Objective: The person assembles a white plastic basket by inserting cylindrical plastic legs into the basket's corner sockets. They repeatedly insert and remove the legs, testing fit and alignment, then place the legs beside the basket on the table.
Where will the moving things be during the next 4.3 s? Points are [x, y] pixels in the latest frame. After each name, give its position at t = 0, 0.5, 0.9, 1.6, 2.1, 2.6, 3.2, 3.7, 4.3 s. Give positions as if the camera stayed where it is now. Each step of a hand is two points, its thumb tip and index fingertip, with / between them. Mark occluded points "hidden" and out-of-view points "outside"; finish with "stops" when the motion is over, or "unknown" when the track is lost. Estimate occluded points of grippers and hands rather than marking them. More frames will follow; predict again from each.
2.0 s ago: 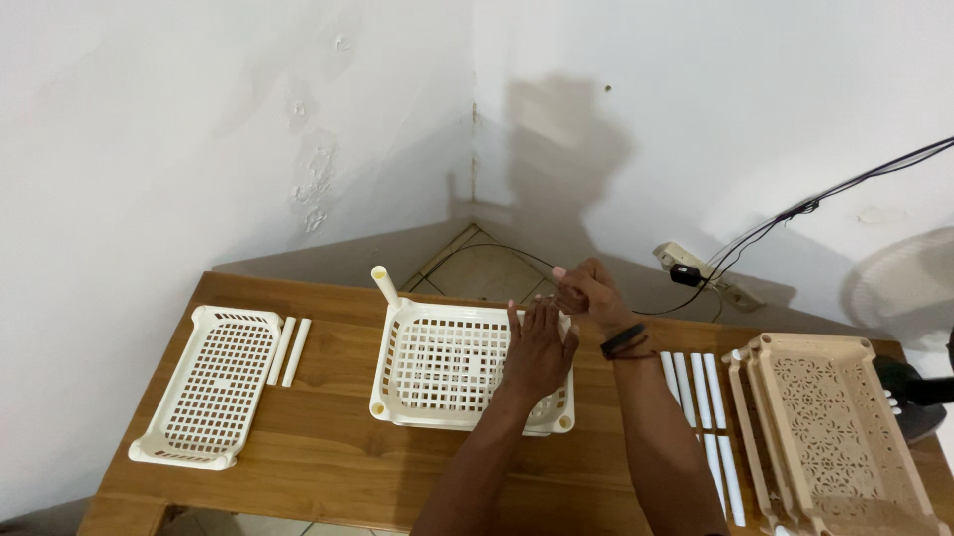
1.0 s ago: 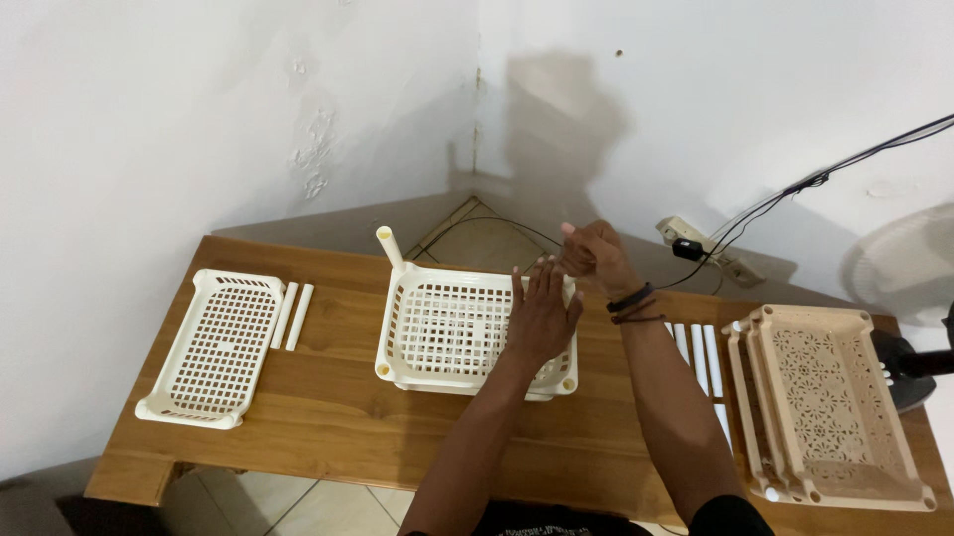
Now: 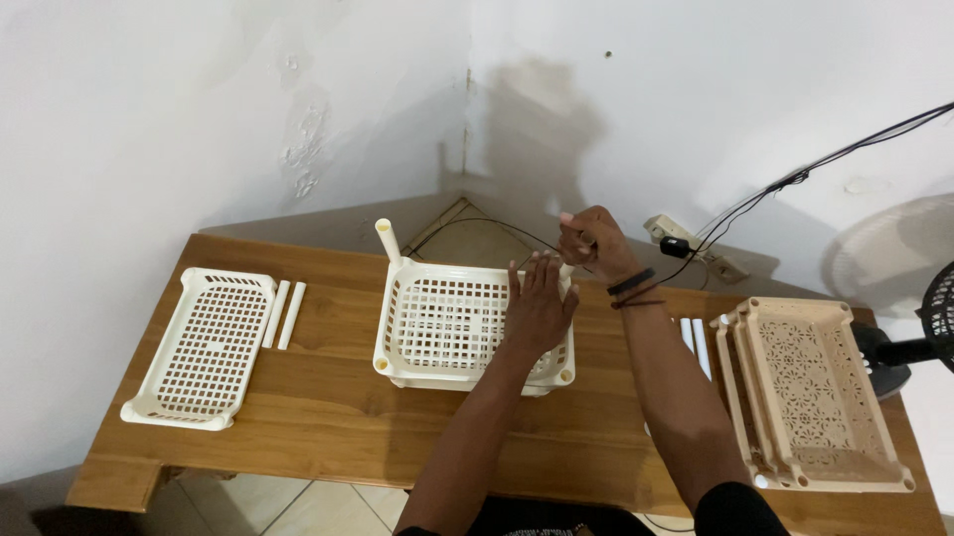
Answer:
right hand: [568, 214]/[594, 247] [593, 207]/[593, 234] [575, 216]/[594, 246] [604, 203]/[602, 247] [616, 214]/[589, 228] [591, 199]/[602, 240] [587, 227]/[581, 248] [577, 208]/[594, 251] [588, 228]/[577, 253]

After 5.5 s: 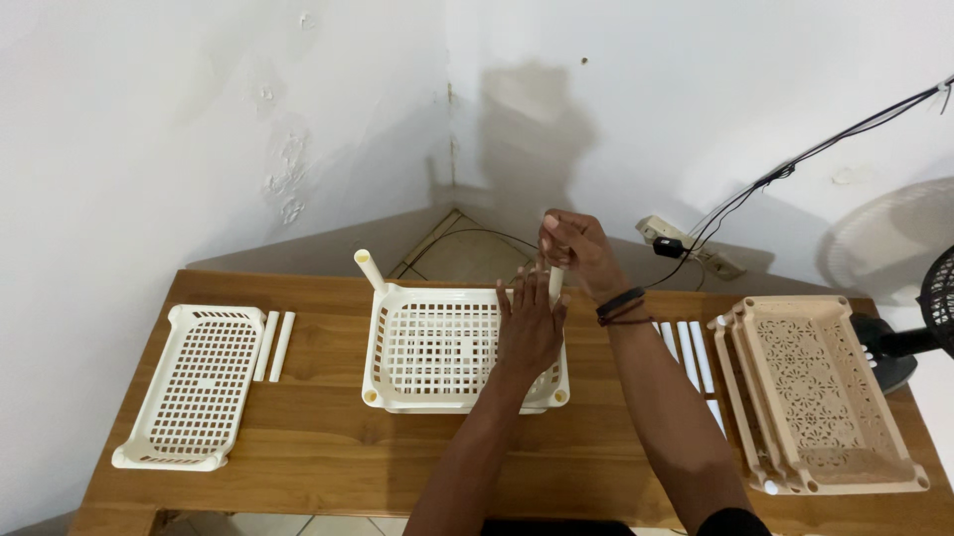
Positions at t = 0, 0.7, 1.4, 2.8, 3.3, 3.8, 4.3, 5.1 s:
cream cylindrical plastic leg: [558, 274] [566, 262] [535, 279] [481, 296] [474, 297] [482, 297] [492, 334] [454, 333]
left hand: [563, 301]/[543, 273] [552, 301]/[540, 276] [495, 293]/[488, 279] [431, 305]/[432, 293] [424, 297]/[427, 286] [436, 309]/[436, 290] [449, 347]/[448, 328] [431, 341]/[430, 323]
right hand: [552, 220]/[553, 250] [591, 250]/[588, 222] [575, 281]/[572, 267] [515, 309]/[521, 282] [512, 312]/[518, 292] [523, 310]/[531, 287] [537, 349]/[544, 328] [489, 350]/[499, 327]

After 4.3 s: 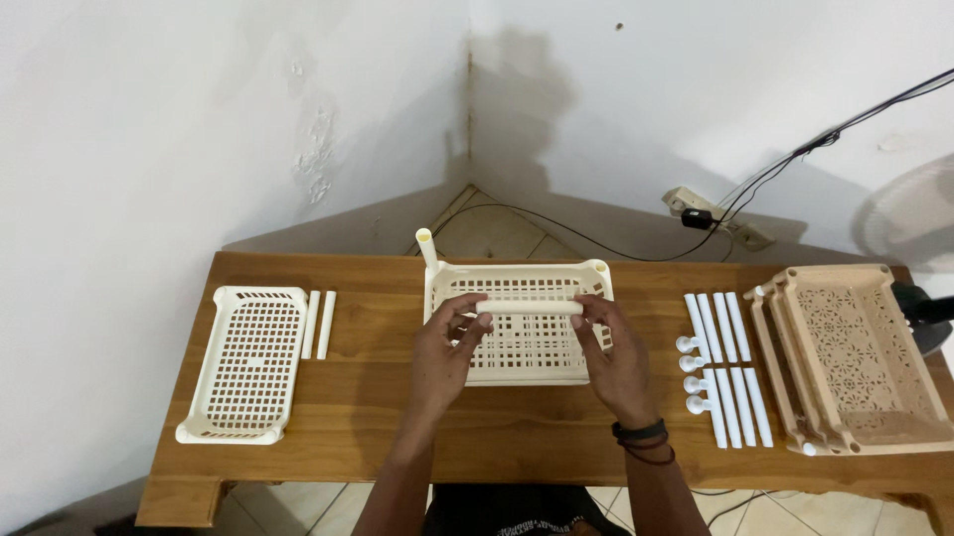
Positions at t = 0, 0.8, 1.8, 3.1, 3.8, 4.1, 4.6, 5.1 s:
cream cylindrical plastic leg: [529, 307] [493, 306] [534, 306] [511, 301] [514, 305] [504, 307] [484, 303] [377, 317]
left hand: [487, 320]/[483, 302] [471, 314]/[466, 297] [507, 322]/[506, 302] [457, 308]/[463, 306] [485, 346]/[477, 333] [504, 361]/[498, 351] [487, 358]/[479, 348] [399, 370]/[391, 363]
right hand: [576, 319]/[580, 300] [529, 321]/[537, 299] [569, 308]/[566, 294] [565, 314]/[562, 302] [547, 298]/[553, 262] [516, 280]/[509, 256] [490, 268]/[478, 248] [367, 283]/[352, 265]

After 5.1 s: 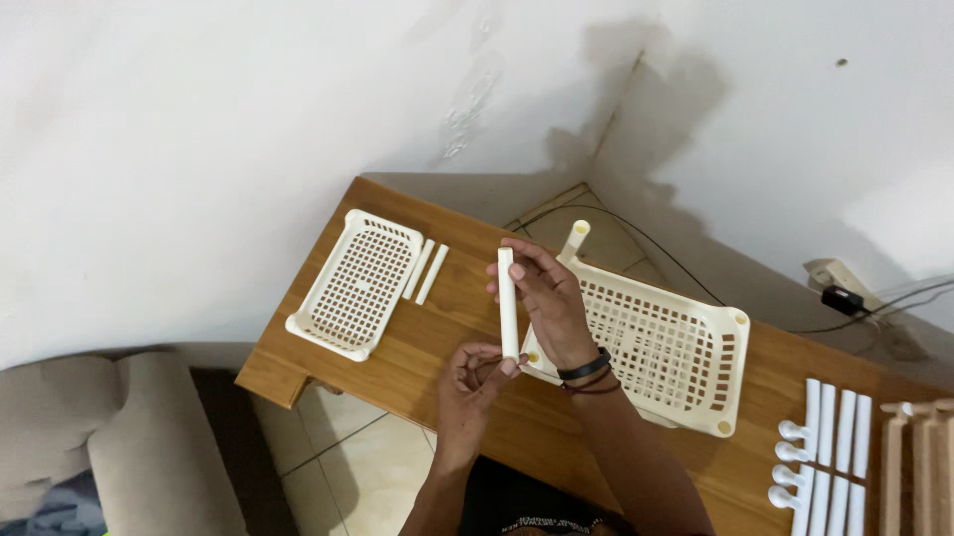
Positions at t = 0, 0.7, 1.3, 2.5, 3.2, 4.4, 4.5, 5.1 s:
cream cylindrical plastic leg: [508, 304] [423, 311] [411, 302] [570, 293] [676, 348] [702, 357] [701, 357] [690, 356]
left hand: [509, 362]/[502, 351] [413, 338]/[426, 325] [388, 261]/[404, 250] [515, 282]/[521, 278] [624, 334]/[617, 328] [647, 339]/[642, 333] [649, 340]/[642, 332] [639, 333]/[635, 327]
right hand: [515, 269]/[503, 245] [426, 298]/[419, 277] [427, 327]/[429, 318] [623, 316]/[605, 286] [735, 372]/[723, 351] [767, 385]/[746, 360] [766, 388]/[746, 361] [748, 383]/[733, 359]

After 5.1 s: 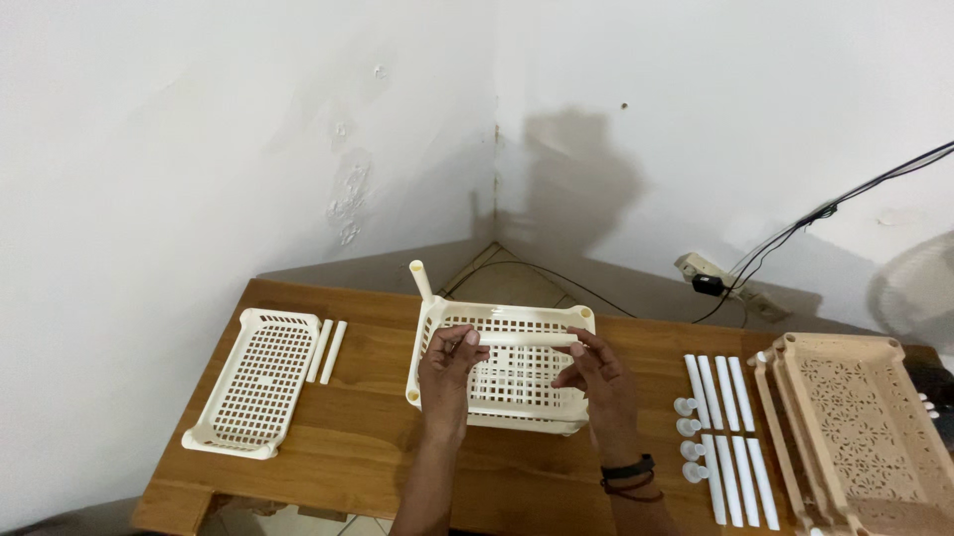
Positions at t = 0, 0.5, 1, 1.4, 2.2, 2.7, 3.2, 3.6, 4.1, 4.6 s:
cream cylindrical plastic leg: [526, 339] [491, 343] [427, 365] [381, 356] [281, 347] [269, 349] [287, 364] [296, 375] [312, 390] [315, 398]
left hand: [473, 333]/[475, 329] [454, 331]/[457, 307] [426, 331]/[437, 304] [381, 327]/[394, 299] [284, 319]/[305, 295] [273, 322]/[292, 301] [293, 330]/[308, 323] [299, 341]/[309, 335] [314, 356]/[319, 353] [322, 364]/[323, 366]
right hand: [578, 347]/[569, 330] [537, 373]/[537, 361] [435, 410]/[443, 397] [387, 398]/[398, 387] [293, 377]/[304, 374] [281, 361]/[298, 356] [294, 371]/[312, 356] [307, 382]/[327, 361] [319, 394]/[339, 373] [320, 397]/[340, 380]

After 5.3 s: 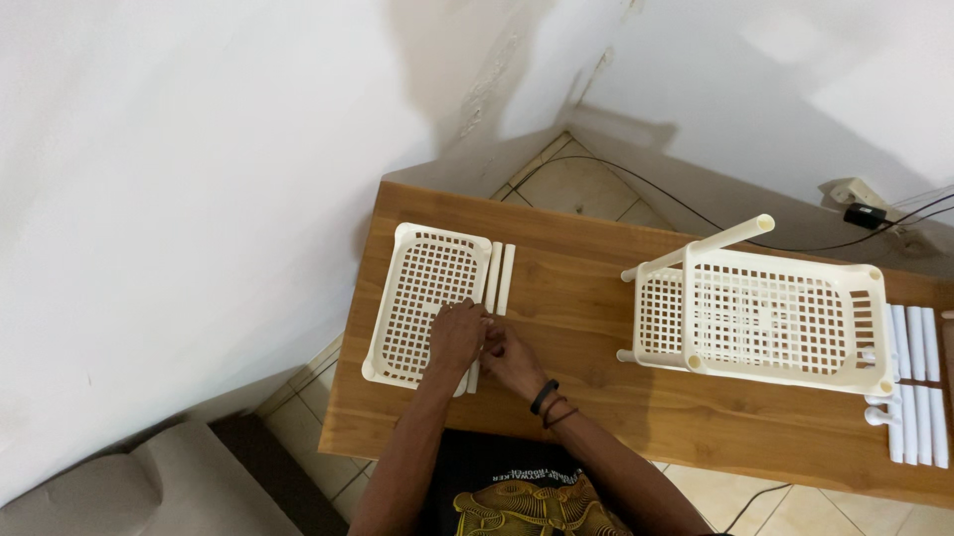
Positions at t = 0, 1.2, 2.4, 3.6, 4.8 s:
left hand: [488, 320]/[481, 320] [482, 302]/[475, 295] [485, 295]/[479, 280] [613, 314]/[596, 256] [736, 308]/[700, 255]
right hand: [480, 355]/[489, 335] [482, 347]/[494, 333] [498, 327]/[507, 298] [626, 320]/[679, 266] [768, 328]/[811, 270]

